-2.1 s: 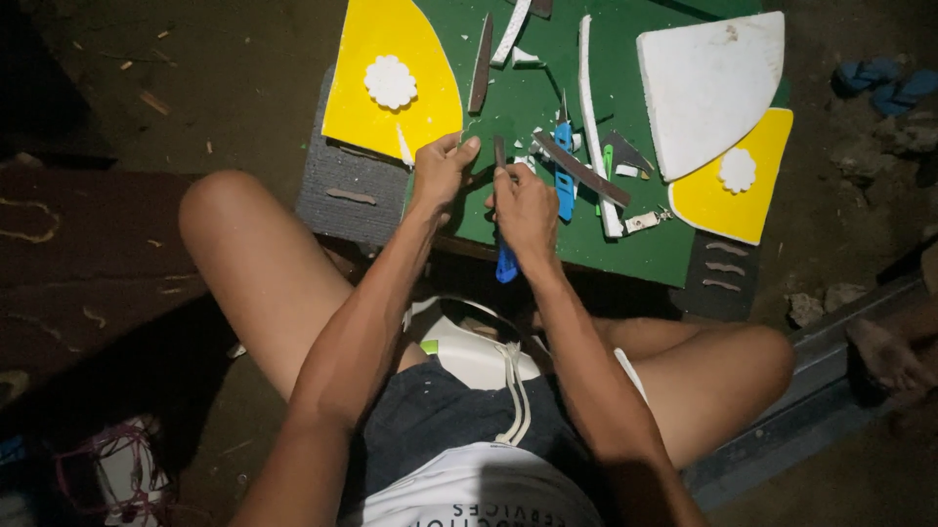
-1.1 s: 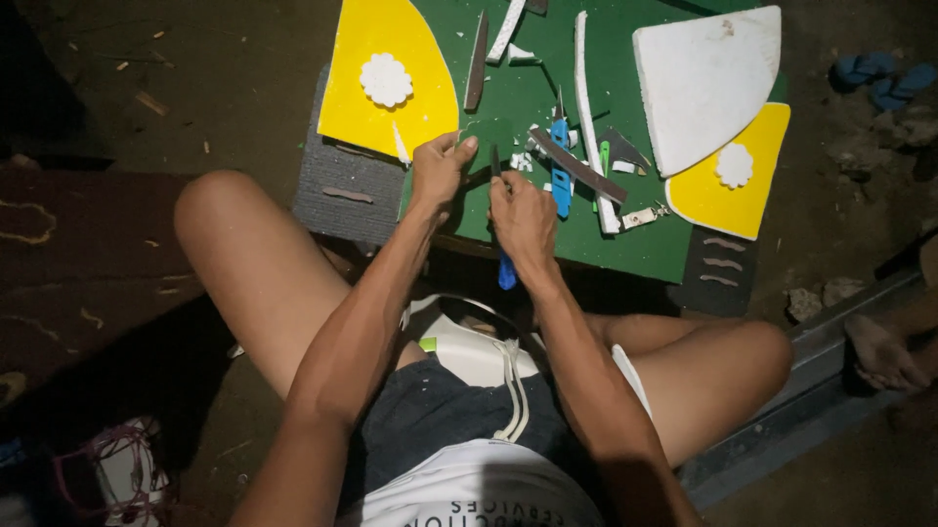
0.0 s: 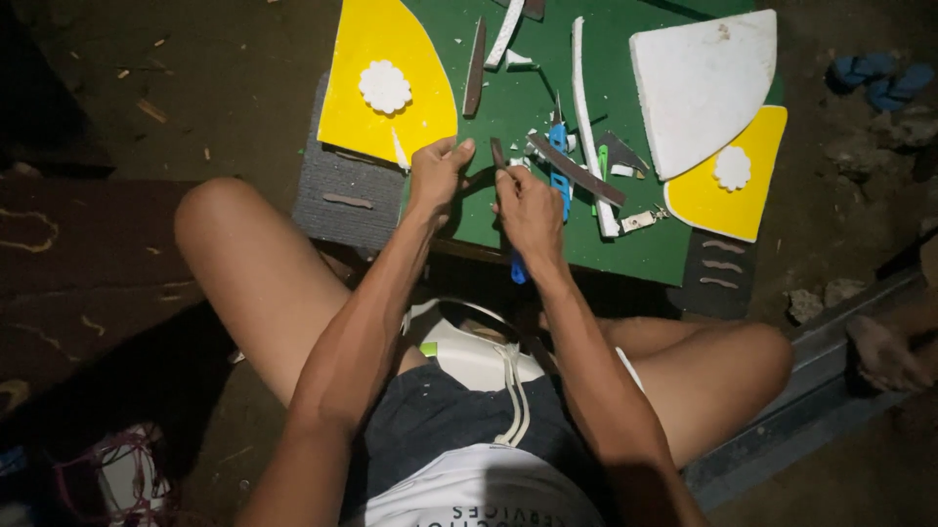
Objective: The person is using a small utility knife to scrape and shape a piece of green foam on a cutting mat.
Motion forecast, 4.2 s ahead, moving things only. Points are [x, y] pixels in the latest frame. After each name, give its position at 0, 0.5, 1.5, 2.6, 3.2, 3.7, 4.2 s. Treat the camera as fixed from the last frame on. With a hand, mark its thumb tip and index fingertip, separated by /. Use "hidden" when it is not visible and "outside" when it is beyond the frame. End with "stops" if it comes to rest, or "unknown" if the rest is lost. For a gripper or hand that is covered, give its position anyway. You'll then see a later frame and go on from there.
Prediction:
dark blue utility knife: [509, 208] [506, 209] [505, 220] [521, 187] [524, 175] [546, 199] [522, 214]
left hand: [473, 140]/[454, 141] [472, 144]/[458, 141] [472, 140]/[455, 140] [476, 153]/[469, 144] [481, 157]/[472, 151] [475, 152]/[465, 145] [475, 152]/[462, 147]
right hand: [501, 178]/[495, 181] [502, 179]/[500, 179] [499, 192]/[495, 192] [501, 176]/[506, 181] [499, 162]/[509, 163] [541, 199]/[548, 167] [516, 192]/[510, 194]

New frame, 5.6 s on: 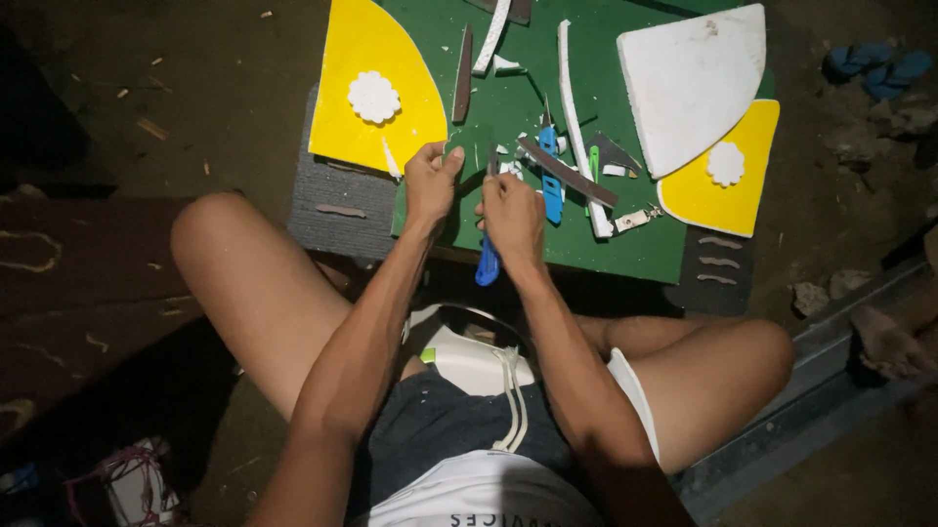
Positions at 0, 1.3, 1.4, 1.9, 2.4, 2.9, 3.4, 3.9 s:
dark blue utility knife: [491, 217] [498, 206] [499, 207] [498, 206] [494, 209] [490, 222] [512, 199] [542, 157]
right hand: [490, 184]/[480, 194] [491, 174]/[485, 191] [491, 176]/[486, 191] [491, 178]/[488, 198] [492, 176]/[482, 195] [489, 193]/[480, 209] [515, 174]/[504, 180] [525, 137]/[527, 139]

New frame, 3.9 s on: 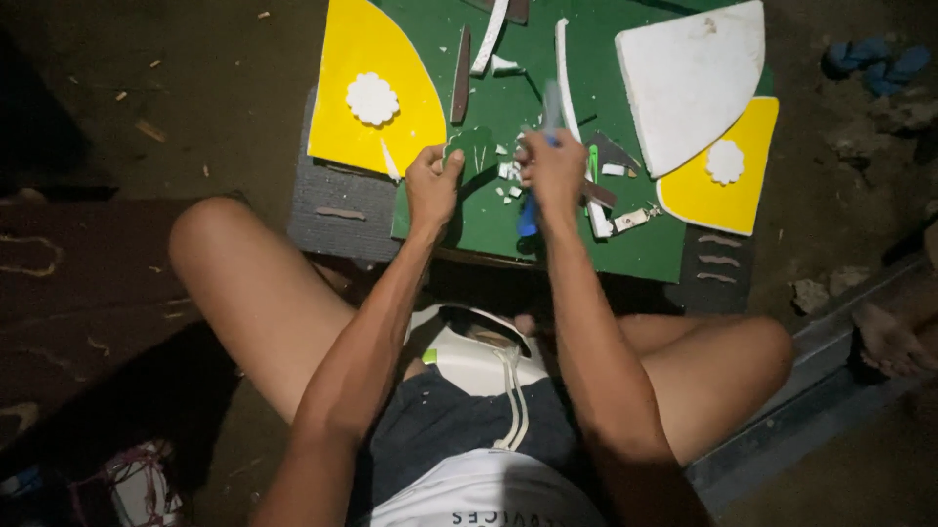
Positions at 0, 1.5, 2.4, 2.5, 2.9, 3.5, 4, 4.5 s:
dark blue utility knife: [542, 158] [510, 210] [501, 208] [500, 207] [498, 215] [486, 226] [521, 183] [546, 183]
right hand: [526, 139]/[528, 141] [506, 189]/[508, 181] [499, 187]/[493, 184] [499, 187]/[493, 185] [495, 192]/[489, 191] [485, 203]/[474, 211] [496, 170]/[514, 160] [531, 174]/[557, 150]

